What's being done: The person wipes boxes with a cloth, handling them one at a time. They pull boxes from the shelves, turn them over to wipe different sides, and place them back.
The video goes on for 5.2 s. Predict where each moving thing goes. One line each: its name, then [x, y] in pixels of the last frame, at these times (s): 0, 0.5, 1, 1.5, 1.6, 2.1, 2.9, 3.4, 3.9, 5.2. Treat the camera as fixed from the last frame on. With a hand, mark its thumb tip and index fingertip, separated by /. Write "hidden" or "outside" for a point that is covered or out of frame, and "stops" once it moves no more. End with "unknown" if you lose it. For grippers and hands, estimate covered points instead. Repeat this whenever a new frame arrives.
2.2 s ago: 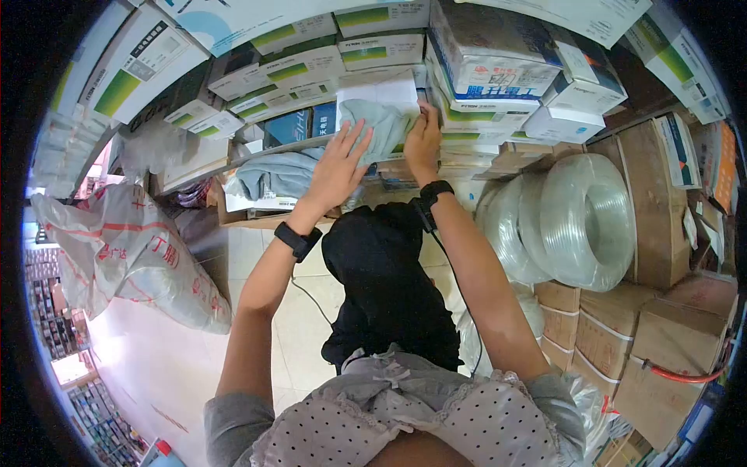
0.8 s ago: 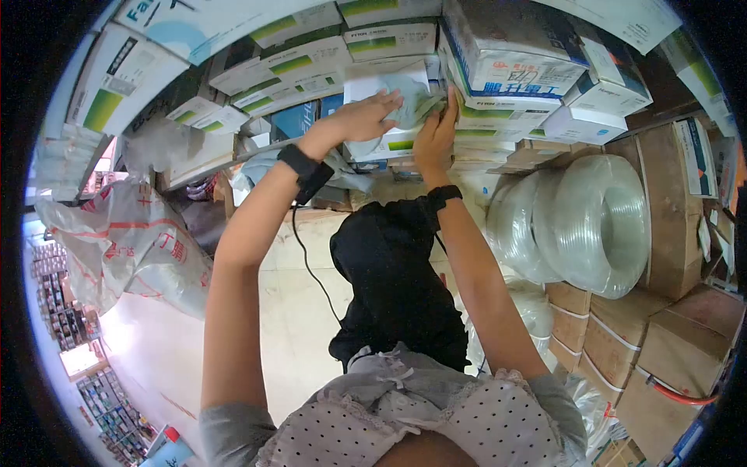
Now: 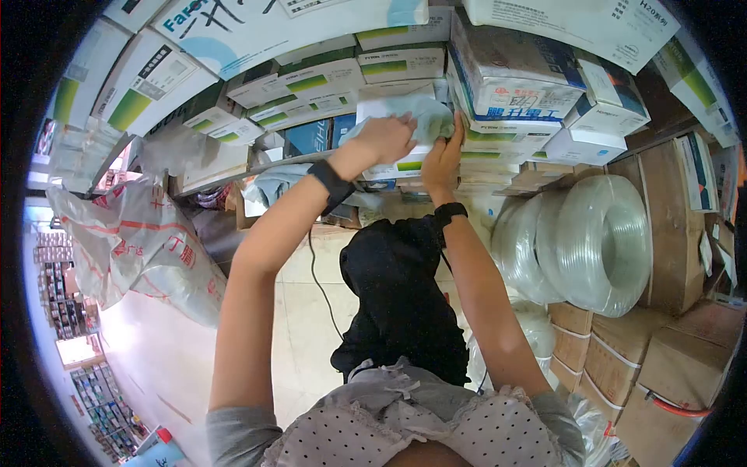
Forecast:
light blue-green cloth: [423, 117] [427, 114] [429, 97] [409, 128] [410, 133] [411, 107] [412, 132] [407, 114] [403, 119] [409, 134]
left hand: [413, 143]/[412, 120] [417, 120]/[415, 101] [428, 110]/[430, 91] [395, 162]/[394, 132] [398, 168]/[398, 136] [406, 111]/[394, 99] [409, 141]/[391, 137] [396, 116]/[385, 108] [394, 135]/[391, 122] [405, 154]/[400, 136]
right hand: [443, 137]/[459, 110] [443, 139]/[455, 113] [442, 138]/[453, 113] [441, 142]/[453, 116] [441, 146]/[452, 121] [442, 140]/[447, 121] [441, 137]/[446, 123] stops

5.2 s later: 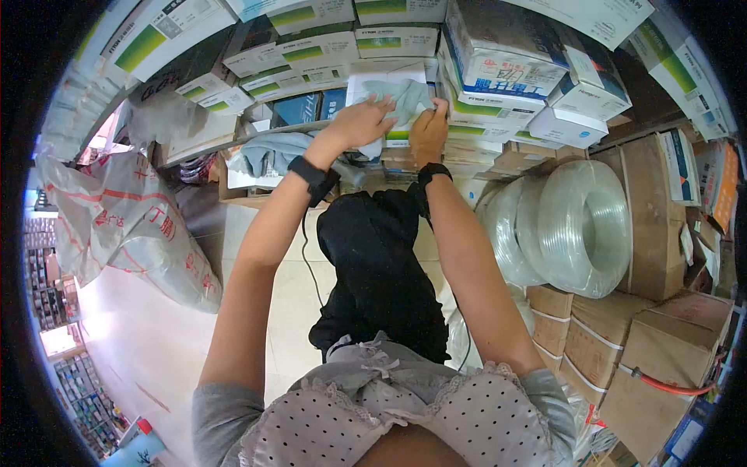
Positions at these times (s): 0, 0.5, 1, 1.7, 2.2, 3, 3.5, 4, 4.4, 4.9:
light blue-green cloth: [399, 103] [384, 107] [377, 121] [330, 129] [296, 154] [274, 146] [264, 155] [268, 130] [253, 137] [226, 150]
green and white box: [389, 99] [388, 99] [388, 100] [372, 95] [305, 112] [298, 119] [286, 121] [277, 125] [288, 126] [261, 114]
left hand: [394, 120]/[389, 106] [363, 128]/[369, 107] [360, 151]/[371, 109] [308, 119]/[311, 102] [274, 133]/[279, 129] [327, 117]/[328, 95] [321, 99]/[280, 82] [267, 96]/[240, 98] [251, 104]/[237, 112] [212, 110]/[216, 112]
right hand: [428, 109]/[432, 99] [431, 109]/[431, 100] [428, 108]/[430, 103] [390, 113]/[417, 113] [313, 157]/[341, 92] [327, 172]/[342, 100] [318, 169]/[323, 91] [288, 161]/[274, 91] [330, 110]/[326, 132] [298, 107]/[291, 114]

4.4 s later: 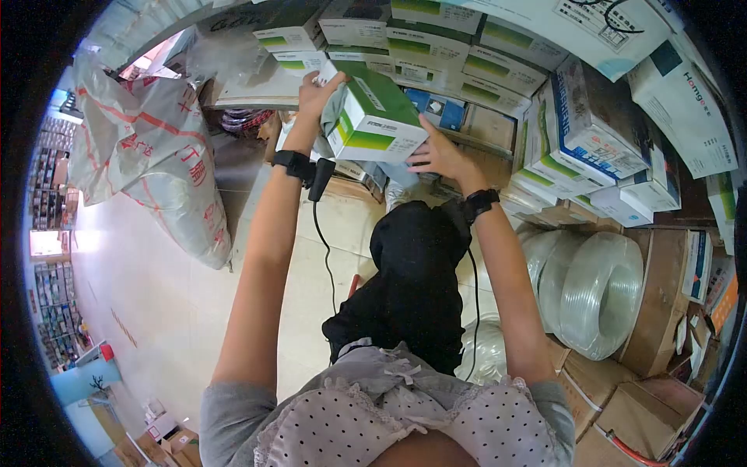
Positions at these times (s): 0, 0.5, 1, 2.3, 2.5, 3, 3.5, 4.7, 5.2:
light blue-green cloth: [330, 111] [298, 115] [287, 62] [317, 68] [312, 65] [303, 59] [298, 63] [280, 77] [294, 74]
green and white box: [373, 113] [352, 92] [330, 34] [352, 32] [346, 30] hidden hidden hidden hidden
green and white box: [288, 28] [288, 28] [288, 28] [288, 28] [288, 28] hidden hidden [291, 46] [292, 43]
left hand: [344, 76]/[319, 78] [299, 67]/[298, 70] [288, 21]/[278, 31] outside [289, 13]/[277, 8] [290, 34]/[270, 23] [286, 36]/[267, 28] [255, 46]/[265, 52] [259, 40]/[279, 46]
right hand: [427, 116]/[408, 133] [401, 102]/[385, 104] [369, 11]/[372, 20] [387, 5]/outside [385, 7]/outside [390, 9]/outside [394, 15]/[410, 0] [382, 12]/outside [385, 14]/outside

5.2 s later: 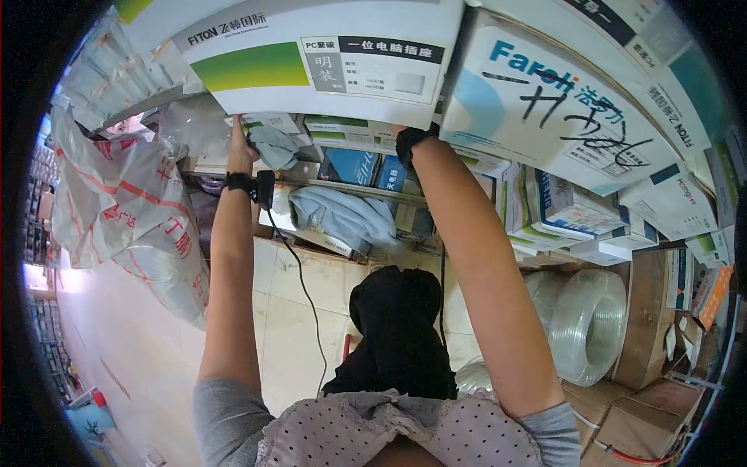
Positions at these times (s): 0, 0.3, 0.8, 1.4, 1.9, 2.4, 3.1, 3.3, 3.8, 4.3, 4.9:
light blue-green cloth: [273, 146] [272, 176] [295, 223] [373, 252] [402, 269] [438, 236] [460, 220] [450, 215] [452, 178] [457, 180] [463, 224]
green and white box: [271, 121] [259, 132] [268, 157] [406, 184] [450, 199] [478, 218] [454, 209] [450, 197] stops
left hand: [236, 110]/[256, 115] [234, 140]/[251, 137] [252, 187]/[269, 177] [369, 198]/[377, 200] [428, 224]/[422, 233] [459, 206]/[450, 193] [424, 223]/[413, 195] [417, 223]/[403, 192] [417, 223]/[403, 196] [432, 224]/[407, 201] [433, 222]/[408, 203]
right hand: [366, 89]/[390, 60] [355, 93]/[377, 58] [301, 158]/[300, 170] [426, 223]/[416, 226] [485, 218]/[466, 215] [465, 228]/[451, 210] [465, 221]/[467, 207] [444, 227]/[447, 208] [453, 184]/[455, 171] [459, 183]/[458, 171] [473, 229]/[470, 216]

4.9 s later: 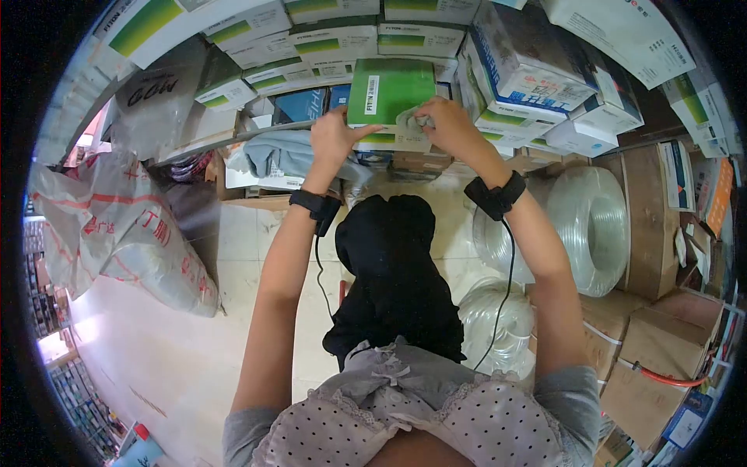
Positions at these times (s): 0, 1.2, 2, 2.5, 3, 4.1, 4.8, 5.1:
light blue-green cloth: [412, 121] [360, 79] [356, 91] [370, 96] [372, 104] [346, 82] [412, 93] [408, 121]
green and white box: [392, 102] [391, 104] [391, 103] [393, 101] [394, 104] [396, 109] [392, 108] [394, 117]
left hand: [380, 127]/[351, 116] [384, 128]/[351, 123] [377, 133]/[347, 127] [370, 121]/[362, 122] [376, 125]/[362, 125] [376, 131]/[368, 128] [379, 125]/[363, 122] [381, 140]/[363, 121]
right hand: [423, 125]/[417, 113] [368, 76]/[368, 73] [365, 91]/[366, 87] [381, 96]/[382, 92] [385, 113]/[380, 100] [358, 92]/[346, 80] [423, 105]/[419, 91] [419, 134]/[419, 118]

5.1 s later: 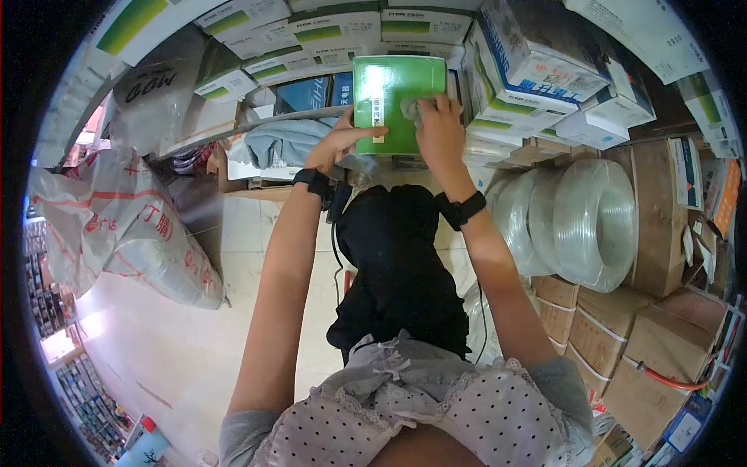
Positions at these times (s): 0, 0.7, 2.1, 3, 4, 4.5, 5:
light blue-green cloth: [413, 110] [398, 107] [459, 143] [396, 140] [439, 139] [406, 87] [349, 87]
left hand: [386, 129]/[367, 110] [386, 124]/[361, 99] [376, 85]/[376, 100] [392, 85]/[378, 116] [389, 84]/[387, 109] [394, 108]/[378, 50] [350, 90]/[334, 68]
right hand: [425, 122]/[424, 106] [404, 118]/[401, 99] [461, 154]/[470, 139] [406, 151]/[402, 141] [446, 155]/[439, 150] [399, 94]/[424, 74] [397, 154]/[387, 96]

